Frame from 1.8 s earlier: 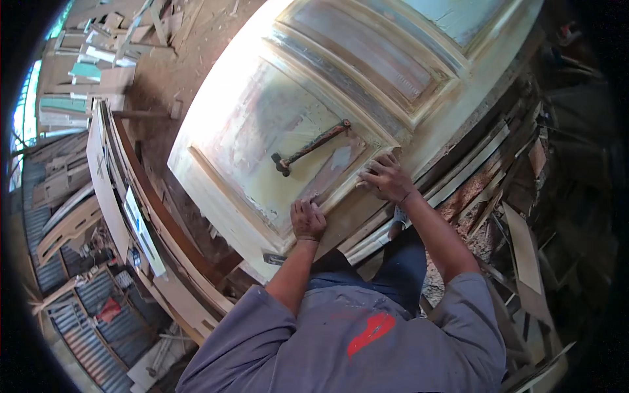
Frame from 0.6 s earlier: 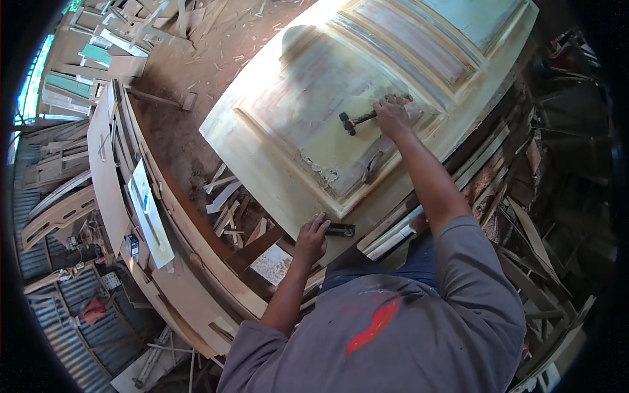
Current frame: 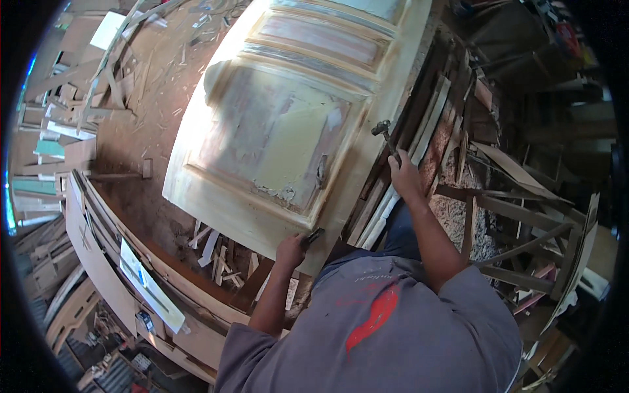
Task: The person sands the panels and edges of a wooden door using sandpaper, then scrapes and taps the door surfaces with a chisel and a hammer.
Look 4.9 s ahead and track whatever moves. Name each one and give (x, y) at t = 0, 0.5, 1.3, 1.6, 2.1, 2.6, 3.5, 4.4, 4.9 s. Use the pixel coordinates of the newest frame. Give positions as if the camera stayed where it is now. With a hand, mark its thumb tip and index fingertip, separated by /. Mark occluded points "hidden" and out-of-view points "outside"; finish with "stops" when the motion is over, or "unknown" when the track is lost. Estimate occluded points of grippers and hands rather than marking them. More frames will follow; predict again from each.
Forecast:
wooden-handled hammer: (392, 148) (383, 131) (379, 142) (378, 140) (379, 145) (382, 125) (381, 135) stops
flat dark metal scraper blade: (312, 238) (312, 236) (313, 236) (313, 236) (313, 236) (285, 237) (263, 230) stops
folded piece of sandpaper: (321, 171) (321, 171) (321, 171) (321, 171) (321, 171) (321, 171) (313, 221) (335, 180) (328, 195)
left hand: (306, 245)/(306, 241) (306, 244)/(305, 237) (306, 246)/(306, 237) (305, 245)/(305, 238) (304, 245)/(305, 236) (283, 246)/(279, 243) (312, 221)/(312, 212) (304, 246)/(299, 243) (297, 253)/(293, 250)
right hand: (391, 156)/(396, 150) (386, 143)/(388, 130) (383, 151)/(384, 139) (381, 153)/(384, 138) (382, 158)/(385, 144) (379, 144)/(387, 128) (322, 223)/(322, 217) (327, 202)/(329, 176) (318, 218)/(322, 187)

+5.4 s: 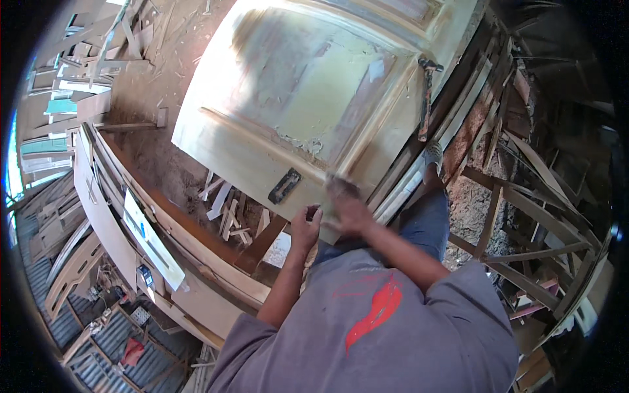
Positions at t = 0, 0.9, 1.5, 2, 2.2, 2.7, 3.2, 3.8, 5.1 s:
wooden-handled hammer: (428, 96) (428, 96) (428, 96) (428, 96) (428, 96) (428, 96) (432, 93) (339, 80) (275, 71)
folded piece of sandpaper: (339, 186) (345, 192) (327, 182) (342, 192) (318, 175) (339, 206) (326, 193) (343, 173) (371, 136)
left hand: (321, 209)/(318, 204) (313, 210)/(310, 207) (318, 214)/(314, 209) (309, 214)/(306, 210) (309, 210)/(307, 206) (348, 214)/(349, 201) (324, 208)/(323, 194) (361, 207)/(354, 172) (390, 171)/(375, 135)
right hand: (330, 208)/(335, 174) (332, 218)/(330, 186) (319, 213)/(315, 184) (328, 220)/(326, 192) (308, 205)/(307, 179) (349, 207)/(340, 193) (419, 108)/(435, 102) (341, 98)/(348, 91) (431, 37)/(451, 31)

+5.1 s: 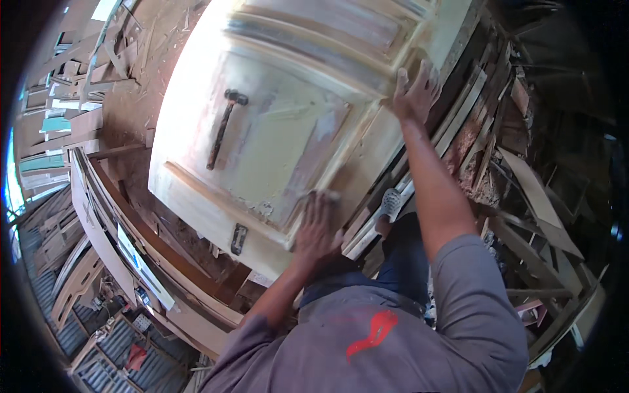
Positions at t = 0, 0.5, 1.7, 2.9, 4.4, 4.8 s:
folded piece of sandpaper: (320, 197) (346, 158) (371, 118) (373, 109) (341, 168) (353, 150)
left hand: (344, 229)/(327, 193) (370, 189)/(354, 154) (382, 167)/(375, 121) (375, 131)/(373, 104) (341, 179)/(343, 164) (352, 168)/(355, 151)

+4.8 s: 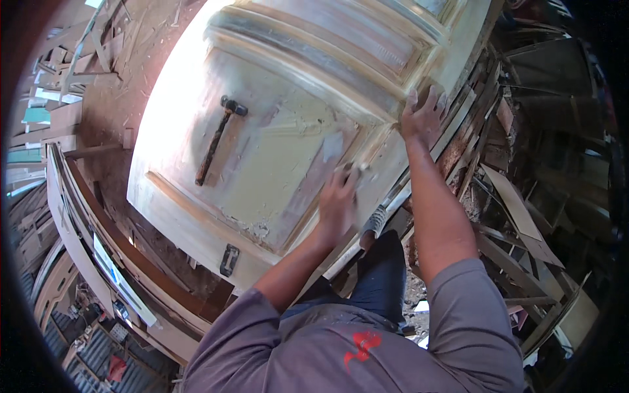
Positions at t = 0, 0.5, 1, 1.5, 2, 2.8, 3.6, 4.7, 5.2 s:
folded piece of sandpaper: (354, 171) (348, 181) (344, 194) (347, 189) (358, 168) (357, 168) (364, 162) (367, 158) (369, 155)
left hand: (351, 190)/(355, 172) (344, 196)/(351, 178) (336, 210)/(347, 186) (338, 204)/(347, 182) (345, 186)/(357, 164) (343, 184)/(357, 167) (367, 161)/(360, 157) (367, 155)/(358, 149) (367, 156)/(358, 150)

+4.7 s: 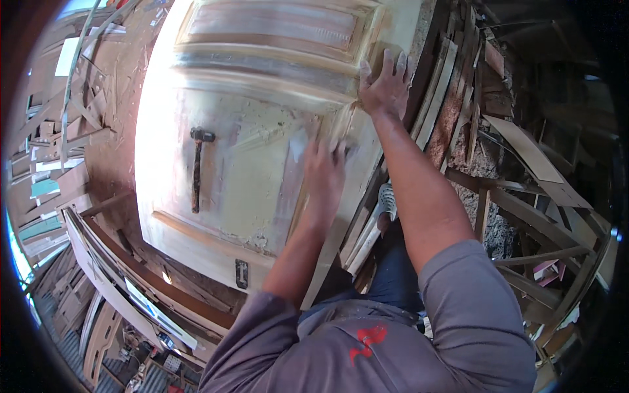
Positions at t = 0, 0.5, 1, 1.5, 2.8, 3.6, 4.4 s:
folded piece of sandpaper: (342, 147) (344, 143) (342, 144) (341, 121) (345, 138) (303, 204) (357, 111)
left hand: (342, 143)/(331, 141) (342, 144)/(331, 141) (344, 140)/(334, 139) (342, 120)/(335, 124) (342, 136)/(336, 141) (319, 214)/(311, 207) (297, 289)/(288, 292)
right hand: (362, 62)/(390, 47) (362, 66)/(390, 51) (367, 67)/(387, 53) (365, 66)/(386, 50) (368, 68)/(385, 50) (322, 208)/(301, 197) (353, 133)/(345, 125)

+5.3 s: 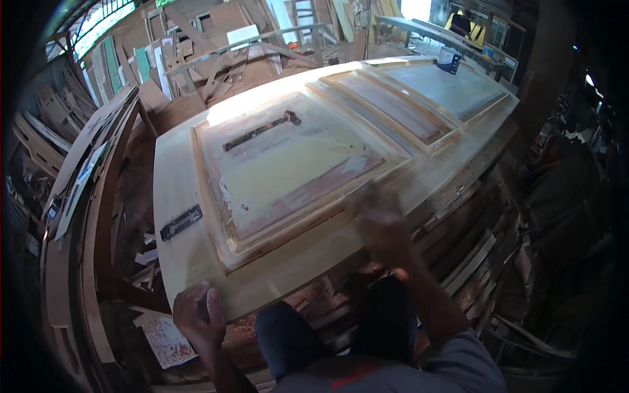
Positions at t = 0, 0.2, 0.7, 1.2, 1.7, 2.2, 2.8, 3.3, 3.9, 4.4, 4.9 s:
folded piece of sandpaper: (366, 196) (428, 164) (416, 155) (366, 190) (301, 215) (260, 247) (243, 258) (273, 238) (232, 252) (226, 264) (247, 264)
left hand: (210, 290)/(205, 287) (213, 292)/(209, 289) (216, 297)/(208, 288) (222, 291)/(209, 281) (221, 287)/(209, 278) (215, 286)/(203, 278) (196, 293)/(181, 282) (211, 290)/(192, 275) (207, 289)/(191, 277) (208, 294)/(192, 282) (205, 295)/(186, 281)
right hand: (378, 206)/(372, 197) (417, 175)/(415, 173) (406, 186)/(401, 179) (361, 198)/(355, 192) (302, 229)/(294, 207) (265, 251)/(262, 239) (245, 264)/(240, 240) (266, 251)/(265, 220) (233, 260)/(236, 233) (230, 267)/(213, 231) (249, 267)/(232, 226)

